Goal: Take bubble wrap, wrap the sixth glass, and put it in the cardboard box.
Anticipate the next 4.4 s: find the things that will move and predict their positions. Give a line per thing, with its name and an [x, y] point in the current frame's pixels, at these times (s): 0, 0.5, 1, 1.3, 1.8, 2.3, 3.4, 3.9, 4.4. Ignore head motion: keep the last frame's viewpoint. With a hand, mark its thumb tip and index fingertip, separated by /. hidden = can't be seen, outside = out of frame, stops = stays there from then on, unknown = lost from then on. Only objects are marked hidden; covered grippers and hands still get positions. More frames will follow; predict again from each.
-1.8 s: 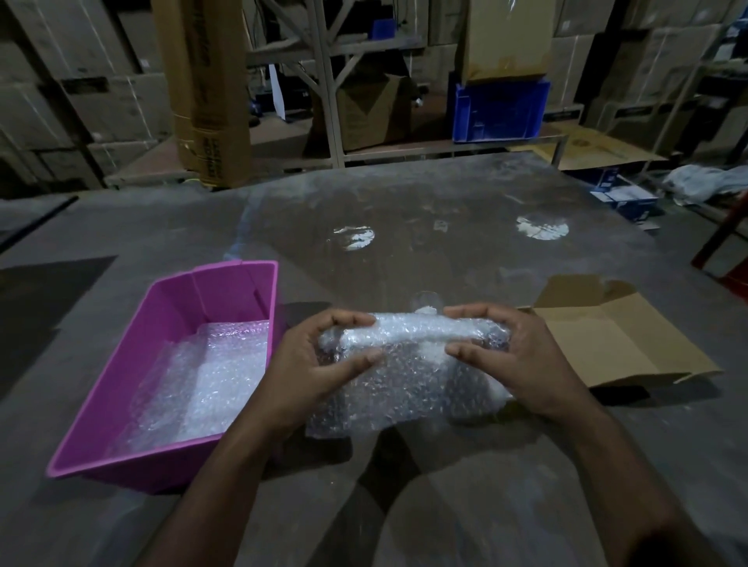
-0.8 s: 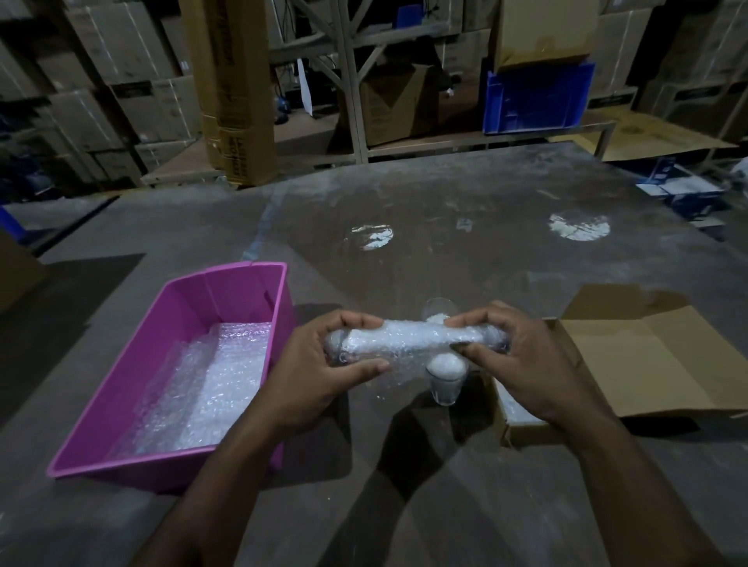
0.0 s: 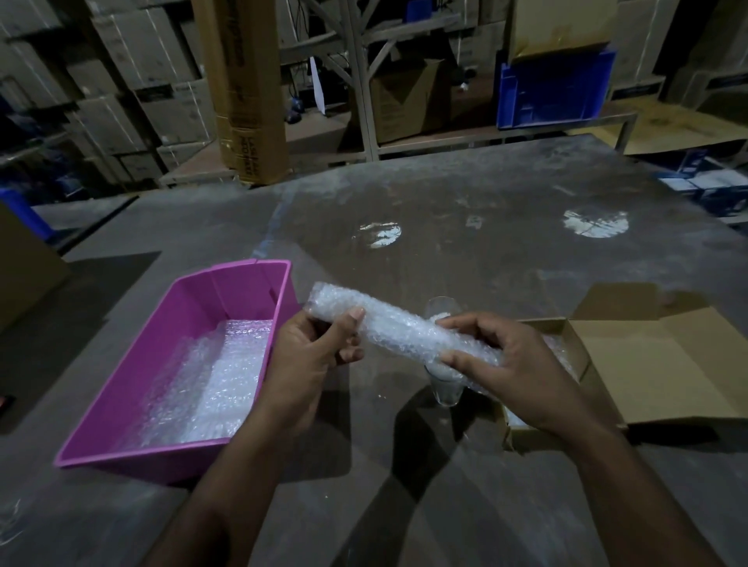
bubble wrap sheet: [403, 331] [389, 326] [436, 346] [445, 368] [423, 330] [420, 328] [441, 307] [433, 304] [439, 306]
left hand: [360, 315]/[361, 310] [372, 314]/[366, 309] [396, 356]/[413, 342] [429, 381]/[450, 364] [433, 350]/[420, 334] [413, 337]/[402, 329] [432, 312]/[430, 300] [434, 308]/[423, 304] [431, 315]/[431, 302]
right hand: [443, 357]/[438, 330] [435, 401]/[423, 334] [455, 337]/[452, 314] [447, 330]/[441, 313] [428, 348]/[427, 344] [434, 349]/[433, 307] [440, 315]/[436, 293] [459, 321]/[427, 308] [472, 329]/[436, 302]

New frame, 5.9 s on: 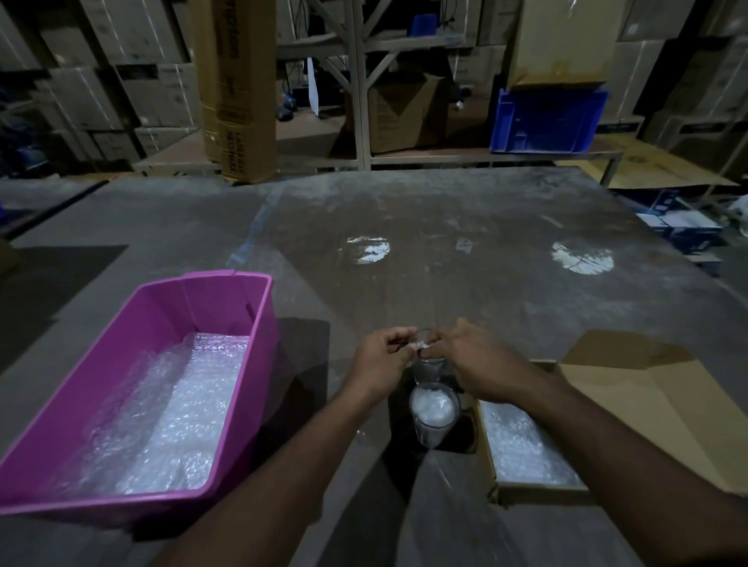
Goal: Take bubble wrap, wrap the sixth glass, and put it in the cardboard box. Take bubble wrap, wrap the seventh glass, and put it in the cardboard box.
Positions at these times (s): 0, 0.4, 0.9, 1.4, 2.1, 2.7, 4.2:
clear drinking glass: [434, 414] [434, 414] [434, 414] [434, 414] [431, 419] [429, 414] [520, 449]
left hand: [412, 348]/[415, 334] [410, 348]/[414, 332] [411, 350]/[412, 333] [410, 351]/[401, 327] [410, 430]/[405, 396] [442, 434]/[420, 389] [505, 450]/[502, 408]
right hand: [444, 362]/[414, 352] [435, 373]/[423, 366] [455, 366]/[433, 356] [468, 366]/[437, 348] [460, 433]/[421, 423] [506, 411]/[485, 384] [538, 472]/[516, 418]

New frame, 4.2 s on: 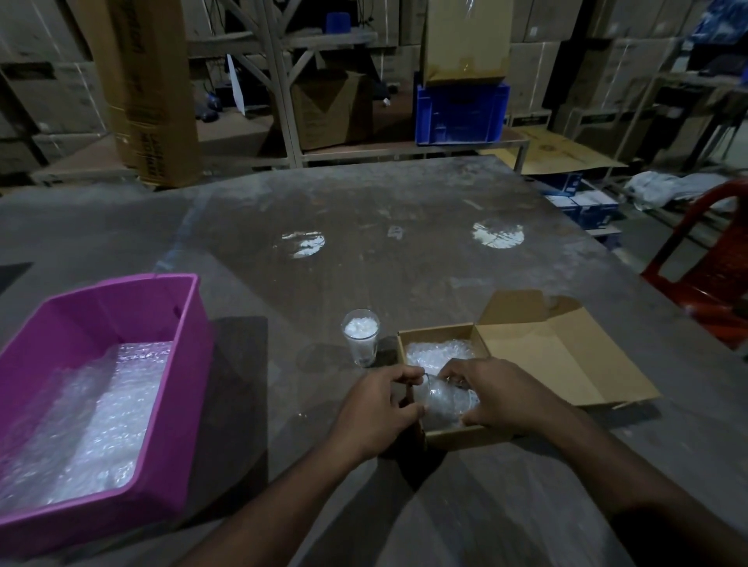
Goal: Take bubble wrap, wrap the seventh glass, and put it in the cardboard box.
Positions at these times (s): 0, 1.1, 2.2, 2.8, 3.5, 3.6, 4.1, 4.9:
bubble wrap sheet: [361, 330] [361, 328] [448, 323] [443, 348] [450, 363] [449, 364] [450, 362] [440, 362]
clear drinking glass: [361, 337] [361, 334] [448, 323] [445, 348] [449, 362] [448, 364] [448, 361] [439, 362]
left hand: [428, 404]/[425, 368] [376, 350]/[337, 320] [457, 345]/[442, 277] [422, 360]/[422, 331] [442, 374]/[431, 347] [446, 384]/[437, 347] [443, 383]/[428, 349] [401, 366]/[404, 357]
right hand: [461, 420]/[440, 377] [433, 367]/[431, 338] [447, 346]/[448, 300] [452, 374]/[446, 329] [459, 377]/[453, 342] [460, 375]/[452, 344] [465, 369]/[462, 351] [456, 401]/[444, 386]

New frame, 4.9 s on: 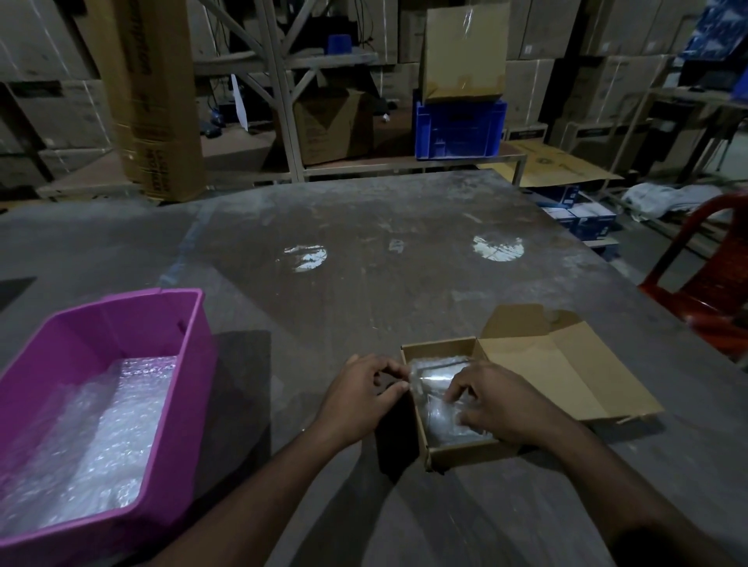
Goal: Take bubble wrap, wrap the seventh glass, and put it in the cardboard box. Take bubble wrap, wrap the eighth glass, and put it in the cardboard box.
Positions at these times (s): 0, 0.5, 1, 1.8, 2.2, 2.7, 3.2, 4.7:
bubble wrap sheet: [441, 375] [441, 375] [441, 375] [447, 378] [449, 380] [450, 376] [460, 375] [460, 375]
left hand: [405, 381]/[408, 372] [423, 404]/[420, 392] [437, 401]/[430, 406] [444, 403]/[431, 418] [440, 406]/[429, 422] [432, 394]/[415, 410] [309, 375]/[308, 385] [4, 433]/[5, 416]
right hand: [460, 416]/[448, 401] [464, 412]/[451, 395] [465, 430]/[456, 399] [465, 388]/[457, 358] [471, 387]/[444, 356] [476, 371]/[454, 358] [349, 379]/[331, 371] [99, 375]/[92, 394]

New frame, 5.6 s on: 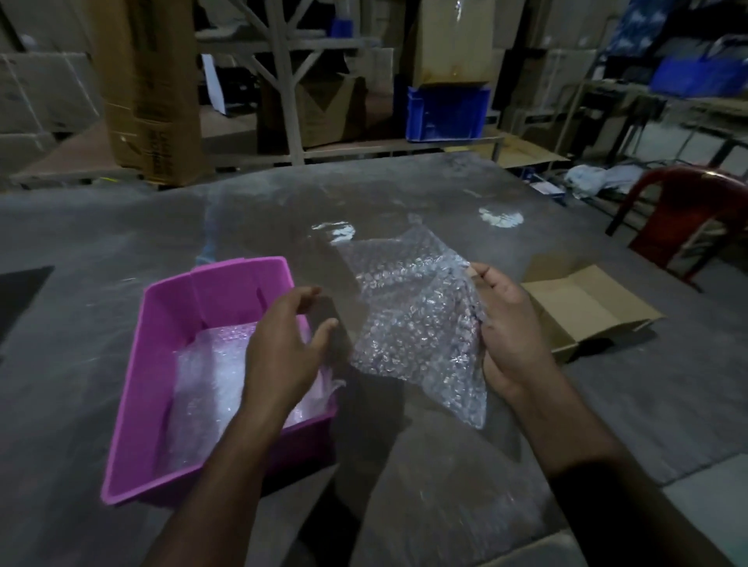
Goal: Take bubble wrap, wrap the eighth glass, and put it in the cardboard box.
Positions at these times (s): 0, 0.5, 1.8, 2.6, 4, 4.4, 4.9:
bubble wrap sheet: [418, 318] [527, 345] [564, 307] [586, 316] [553, 314] stops
left hand: [337, 320]/[318, 287] [474, 305]/[438, 268] [503, 274]/[509, 267] [536, 278]/[522, 288] [497, 290]/[483, 289] [496, 287]/[509, 276] [502, 288]/[497, 284]
right hand: [461, 273]/[447, 273] [539, 290]/[515, 293] [633, 262]/[592, 270] [641, 276]/[609, 291] [592, 289]/[584, 289] [592, 286]/[583, 276] [590, 283]/[581, 282]

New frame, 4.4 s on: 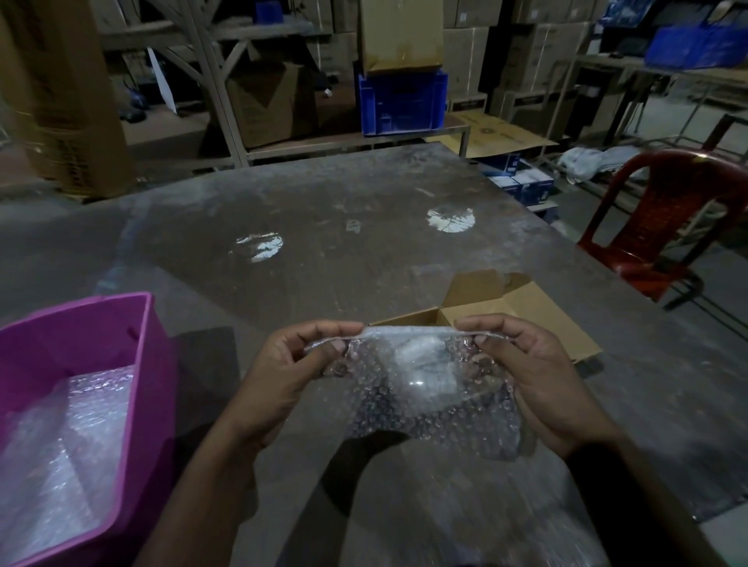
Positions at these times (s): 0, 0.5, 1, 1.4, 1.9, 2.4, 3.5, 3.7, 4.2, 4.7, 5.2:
bubble wrap sheet: [421, 381] [424, 379] [421, 370] [428, 375] [423, 364] [426, 371] [441, 382] [448, 385] [470, 376] [470, 370] [472, 366]
left hand: [344, 345]/[363, 330] [353, 346]/[350, 339] [347, 338]/[362, 329] [355, 349]/[346, 335] [355, 345]/[368, 331] [360, 345]/[346, 346] [379, 374]/[388, 365] [384, 380]/[398, 365] [413, 377]/[406, 376] [419, 384]/[424, 371] [457, 377]/[465, 359]
right hand: [476, 337]/[460, 327] [467, 336]/[462, 332] [476, 326]/[463, 319] [466, 333]/[465, 326] [474, 332]/[462, 328] [474, 333]/[466, 332] [498, 346]/[479, 337] [506, 353]/[489, 351] [512, 354]/[517, 355] [529, 348]/[515, 350] [515, 343]/[510, 339]

